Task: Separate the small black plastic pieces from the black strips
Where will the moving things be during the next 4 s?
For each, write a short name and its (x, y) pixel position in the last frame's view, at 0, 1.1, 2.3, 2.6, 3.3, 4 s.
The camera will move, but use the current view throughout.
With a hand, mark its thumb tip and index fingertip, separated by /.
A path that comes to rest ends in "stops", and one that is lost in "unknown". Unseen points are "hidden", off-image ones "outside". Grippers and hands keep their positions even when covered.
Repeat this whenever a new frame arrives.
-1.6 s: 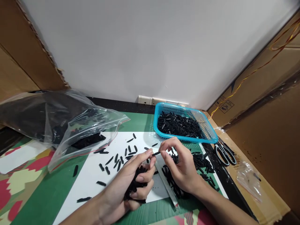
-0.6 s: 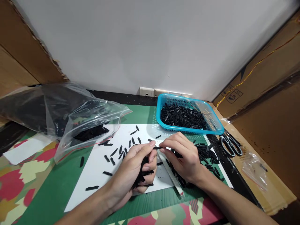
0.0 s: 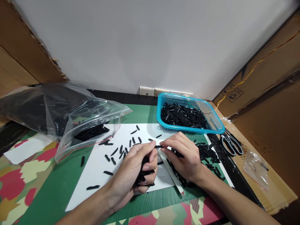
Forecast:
short black strip: hidden (151, 168) (158, 149) stops
left hand: (157, 140)/(150, 160) (151, 139)/(148, 156) (155, 143)/(150, 161) (155, 144)/(148, 164) stops
right hand: (163, 149)/(160, 149) (165, 164)/(155, 169) (163, 150)/(161, 150) stops

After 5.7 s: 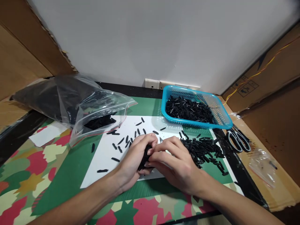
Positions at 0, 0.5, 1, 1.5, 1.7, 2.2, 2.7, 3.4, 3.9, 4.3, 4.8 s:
bunch of black strips: (145, 159) (144, 157) (147, 162) (146, 160) (146, 159) (145, 158) (145, 158) (145, 159) (150, 164) (149, 163) (149, 158)
short black strip: hidden (159, 140) (163, 142) (160, 140) (161, 139) (160, 138) (160, 139) (160, 144) (162, 148) (162, 147) (162, 143)
left hand: (159, 137)/(151, 147) (158, 136)/(153, 147) (162, 135)/(156, 152) (159, 134)/(155, 150) (159, 135)/(153, 149) (158, 134)/(153, 147) (158, 134)/(153, 147) (159, 137)/(155, 147) (163, 140)/(160, 154) (163, 140)/(159, 151) (168, 147)/(161, 157)
right hand: (153, 162)/(148, 164) (166, 140)/(164, 142) (167, 141)/(167, 144) (166, 142)/(164, 142) (167, 142)/(164, 141) (166, 141)/(163, 141) (167, 142)/(164, 142) (169, 149)/(162, 149) (167, 152)/(165, 157) (166, 153)/(164, 158) (167, 151)/(169, 161)

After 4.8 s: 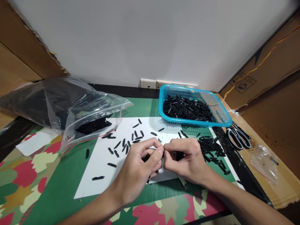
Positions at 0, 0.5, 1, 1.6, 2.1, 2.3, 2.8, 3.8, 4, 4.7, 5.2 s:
bunch of black strips: (147, 162) (143, 162) (145, 164) (147, 164) (145, 163) (144, 160) (146, 156) (152, 157) (150, 157) (152, 168) (150, 172)
short black strip: (160, 145) (160, 141) (161, 141) (161, 142) (162, 147) (162, 150) (163, 153) hidden hidden (162, 148) (161, 152)
left hand: (166, 149)/(159, 160) (157, 135)/(154, 147) (158, 138)/(155, 153) (159, 137)/(157, 156) (162, 139)/(153, 160) (163, 142)/(153, 162) (165, 148)/(152, 165) (163, 149)/(158, 163) (166, 146)/(157, 162) (165, 140)/(162, 155) (166, 142)/(163, 156)
right hand: (166, 153)/(169, 164) (164, 148)/(161, 149) (166, 147)/(159, 147) (169, 150)/(160, 152) (167, 154)/(161, 159) (167, 157)/(163, 161) (165, 155)/(168, 164) (163, 156)/(173, 164) (165, 157)/(173, 164) (166, 152)/(171, 161) (167, 150)/(165, 151)

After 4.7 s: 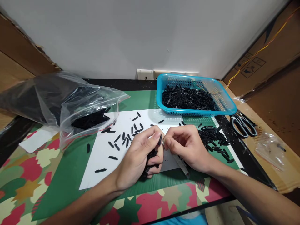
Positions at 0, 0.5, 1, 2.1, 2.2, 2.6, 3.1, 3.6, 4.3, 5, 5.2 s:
bunch of black strips: (150, 161) (148, 164) (150, 167) (143, 155) (144, 155) (145, 157) (144, 163) (144, 165) (145, 163) (145, 162) (146, 161)
short black strip: (160, 140) (159, 144) hidden (164, 136) (164, 136) (164, 139) (166, 143) stops
left hand: (163, 132)/(160, 147) (163, 134)/(162, 148) (161, 135)/(157, 152) (162, 137)/(165, 144) (161, 137)/(166, 143) (158, 145)/(167, 144) (160, 150)/(168, 144) (158, 151)/(165, 146) (160, 150)/(165, 147) stops
right hand: (164, 144)/(169, 153) (165, 142)/(162, 143) (168, 142)/(158, 147) (171, 138)/(174, 134) (171, 138)/(173, 134) (168, 138)/(170, 138) (171, 142)/(171, 144) (170, 144)/(167, 146) (167, 146)/(170, 144) stops

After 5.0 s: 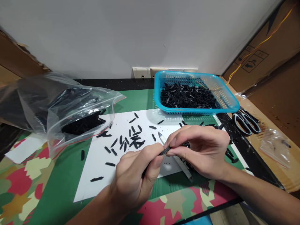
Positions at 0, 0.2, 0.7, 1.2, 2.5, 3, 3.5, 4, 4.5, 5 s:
bunch of black strips: (144, 171) (145, 170) (144, 171) hidden (137, 158) (141, 156) (142, 159) (141, 155) (139, 152) (141, 156)
short black strip: (165, 151) (165, 149) (163, 149) (166, 148) (157, 139) (159, 136) (160, 138) (160, 139) (157, 134) (160, 135)
left hand: (161, 158)/(168, 153) (162, 157)/(169, 153) (160, 153)/(168, 152) (159, 153)/(165, 156) (149, 144)/(157, 145) (151, 144)/(160, 143) (153, 145)/(164, 142) (154, 145)/(163, 145) (151, 140)/(158, 136) (158, 141)/(161, 142)
right hand: (168, 152)/(171, 151) (169, 151)/(171, 152) (167, 150)/(166, 151) (167, 150)/(166, 152) (162, 146)/(162, 137) (167, 138)/(165, 141) (164, 141)/(162, 141) (164, 140)/(163, 146) (167, 136)/(159, 138) (166, 134)/(161, 136)

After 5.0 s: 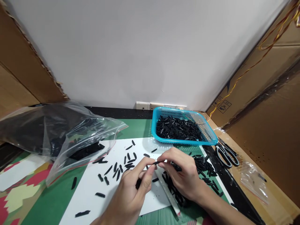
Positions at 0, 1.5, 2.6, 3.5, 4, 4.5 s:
bunch of black strips: (139, 182) (141, 190) (145, 196) (140, 191) (141, 188) (143, 189)
short black strip: hidden (151, 177) (158, 167) (158, 170) (158, 176) (159, 179)
left hand: (155, 168)/(157, 170) (147, 154)/(155, 155) (153, 165)/(154, 183) (154, 166)/(150, 187) (155, 174)/(154, 191) (153, 178)/(154, 193)
right hand: (162, 162)/(158, 164) (157, 173)/(154, 177) (165, 166)/(162, 166) (165, 172)/(160, 172) (161, 174)/(158, 179) (161, 175)/(159, 185)

